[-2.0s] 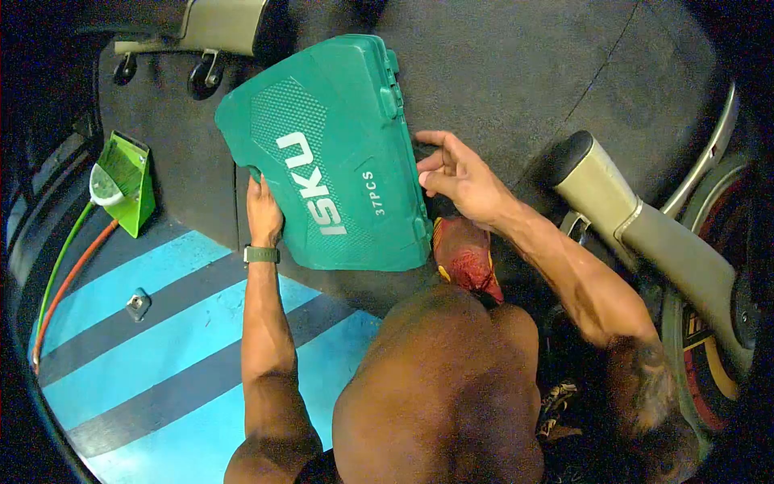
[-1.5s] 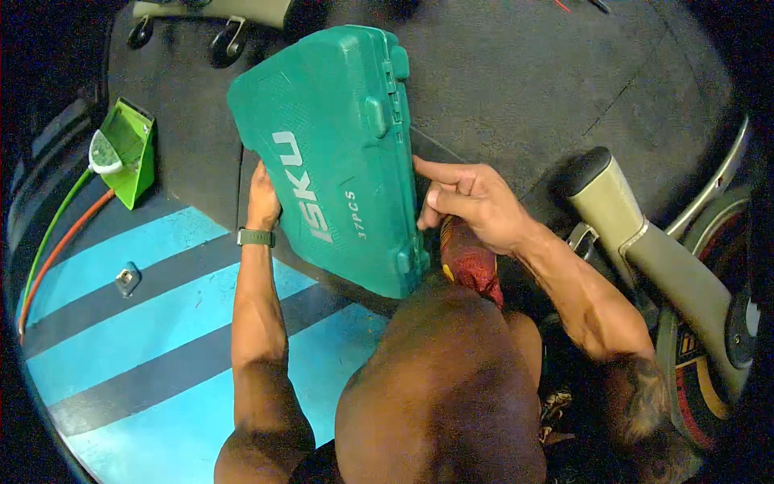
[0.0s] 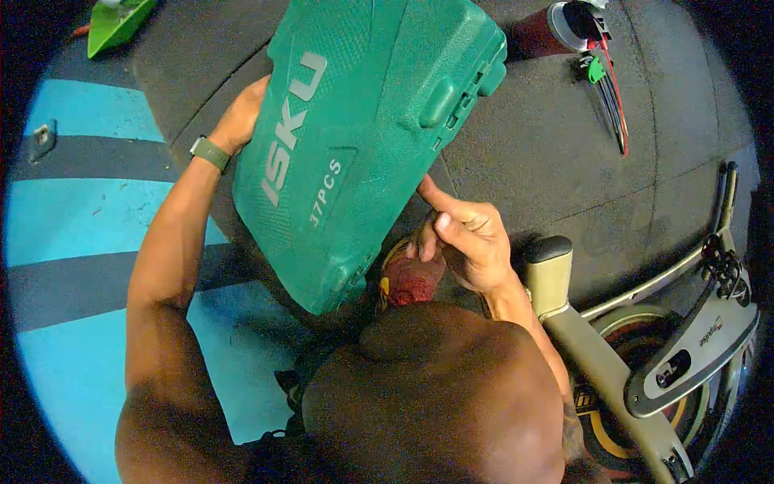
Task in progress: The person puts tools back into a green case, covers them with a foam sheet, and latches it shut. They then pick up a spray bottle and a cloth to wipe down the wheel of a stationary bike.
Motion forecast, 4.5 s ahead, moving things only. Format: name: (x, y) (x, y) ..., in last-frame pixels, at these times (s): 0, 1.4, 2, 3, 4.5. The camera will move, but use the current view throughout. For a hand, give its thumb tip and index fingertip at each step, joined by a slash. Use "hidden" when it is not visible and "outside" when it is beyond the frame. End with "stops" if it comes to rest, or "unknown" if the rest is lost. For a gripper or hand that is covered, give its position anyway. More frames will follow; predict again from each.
green ISKU tool case: (353, 133) (371, 135) (352, 119) (353, 123) (316, 156)
left hand: (284, 89)/(294, 78) (293, 83)/(299, 71) (280, 79)/(284, 69) (283, 83)/(281, 78) (242, 151)/(245, 145)
right hand: (438, 216)/(412, 183) (457, 201)/(434, 177) (442, 182)/(427, 156) (415, 220)/(413, 218) (409, 236)/(410, 230)

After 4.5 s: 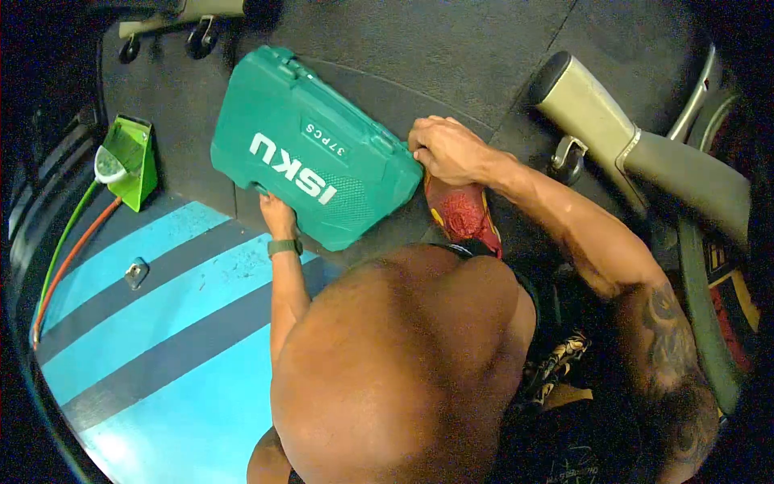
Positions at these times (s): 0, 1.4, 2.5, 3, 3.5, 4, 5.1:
green ISKU tool case: (312, 151) (310, 129) (303, 123) (303, 121) (331, 120) (305, 122) (295, 134)
left hand: (274, 184)/(277, 179) (316, 169)/(314, 160) (306, 175)/(309, 164) (303, 176)/(309, 165) (301, 178)/(308, 167) (295, 179)/(302, 171) (311, 190)/(320, 175)
right hand: (417, 158)/(417, 153) (406, 114)/(386, 51) (398, 101)/(378, 53) (399, 100)/(378, 54) unknown

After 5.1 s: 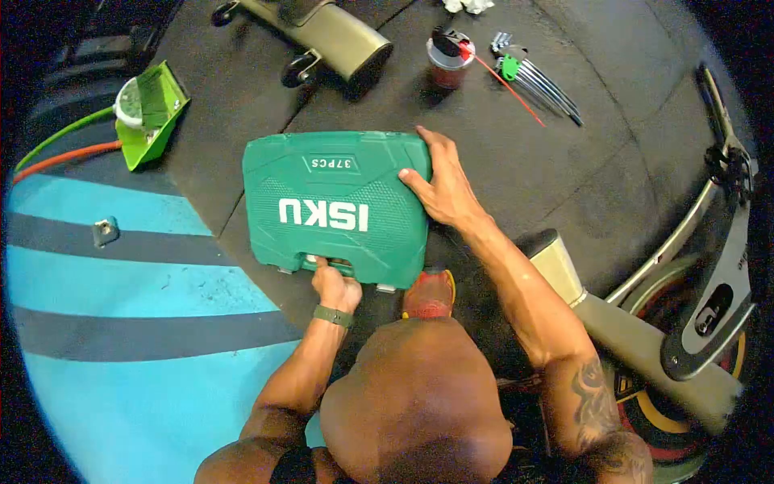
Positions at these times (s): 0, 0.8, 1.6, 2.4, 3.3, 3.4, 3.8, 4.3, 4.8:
green ISKU tool case: (337, 206) (358, 176) (362, 178) (359, 178) (356, 180) (355, 182) (356, 183) (357, 178) (360, 172)
left hand: (316, 253)/(328, 244) (387, 229)/(415, 237) (389, 230)/(410, 235) (388, 229)/(405, 242) (335, 281)/(347, 287) (330, 281)/(341, 286) (339, 279)/(352, 278) (343, 273)/(355, 264) (332, 204)/(328, 208)
right hand: (407, 177)/(424, 130) (476, 200)/(487, 172) (454, 215)/(459, 207) (448, 209)/(454, 206) (452, 210)/(458, 201) (452, 209)/(457, 201) (452, 209)/(458, 202) (449, 210)/(458, 200) (523, 160)/(532, 153)

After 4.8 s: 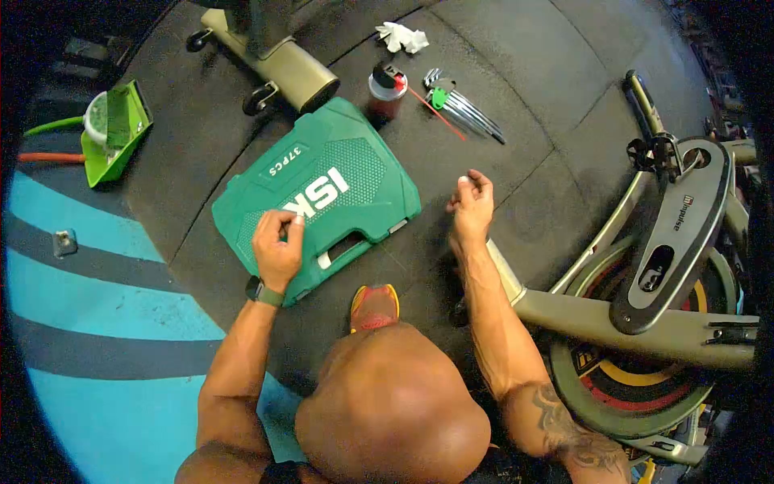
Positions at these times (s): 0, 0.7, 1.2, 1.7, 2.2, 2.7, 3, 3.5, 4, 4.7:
hex key set in green holder: (460, 109) (448, 102) (453, 120) (453, 125) (453, 125) (453, 125) (454, 123) (479, 174) (417, 199) (345, 183)
red spray can with straw: (386, 93) (386, 93) (386, 93) (386, 93) (386, 93) (386, 93) (386, 93) (392, 91) (333, 83) (290, 206)
crumpled white cloth: (402, 38) (402, 38) (402, 38) (402, 38) (401, 43) (461, 90) (472, 116) (497, 170) (436, 189) (419, 174)
left hand: (298, 219)/(294, 223) (308, 213)/(302, 218) (309, 213)/(303, 218) (310, 211)/(302, 216) (307, 209)/(301, 216) (308, 211)/(302, 217) (309, 212)/(302, 217) (385, 102)/(391, 65) (295, 81)/(284, 59) (275, 227)/(259, 208)
right hand: (460, 178)/(467, 172) (449, 116)/(459, 95) (461, 125)/(474, 122) (434, 74)/(434, 66) (406, 64)/(397, 51) (473, 113)/(472, 100) (459, 146)/(473, 129) (469, 173)/(470, 172) (406, 213)/(409, 199) (407, 202)/(406, 180)

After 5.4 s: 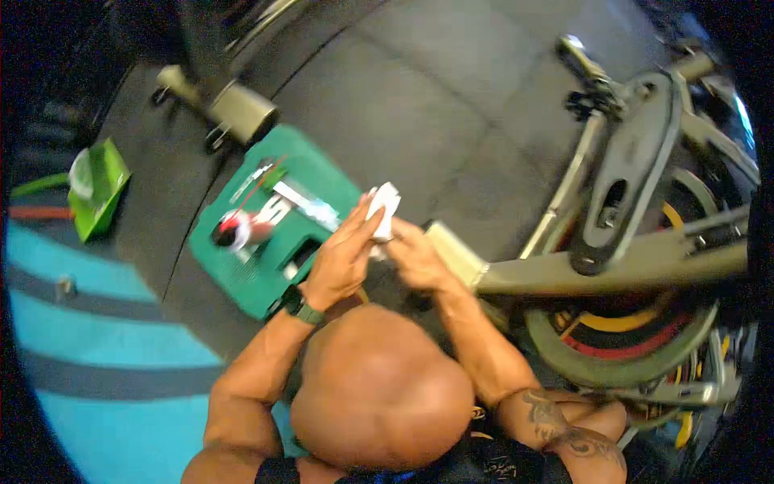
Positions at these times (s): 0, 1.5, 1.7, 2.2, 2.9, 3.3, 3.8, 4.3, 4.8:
crumpled white cloth: (383, 209) (628, 267) (649, 254) (650, 239) (651, 226) (659, 343) (684, 353) (725, 351) (712, 364)
left hand: (368, 239)/(383, 207) (573, 244)/(580, 244) (602, 235)/(610, 222) (649, 228)/(652, 224) (634, 224)/(637, 219) (641, 314)/(647, 298) (650, 337)/(681, 335) (707, 333)/(718, 327) (681, 341)/(728, 327)
right hand: (381, 239)/(362, 226) (576, 373)/(615, 290) (592, 461)/(613, 406) (680, 437)/(686, 393) (690, 412)/(680, 373) (685, 433)/(681, 387) (685, 436)/(679, 382) unknown

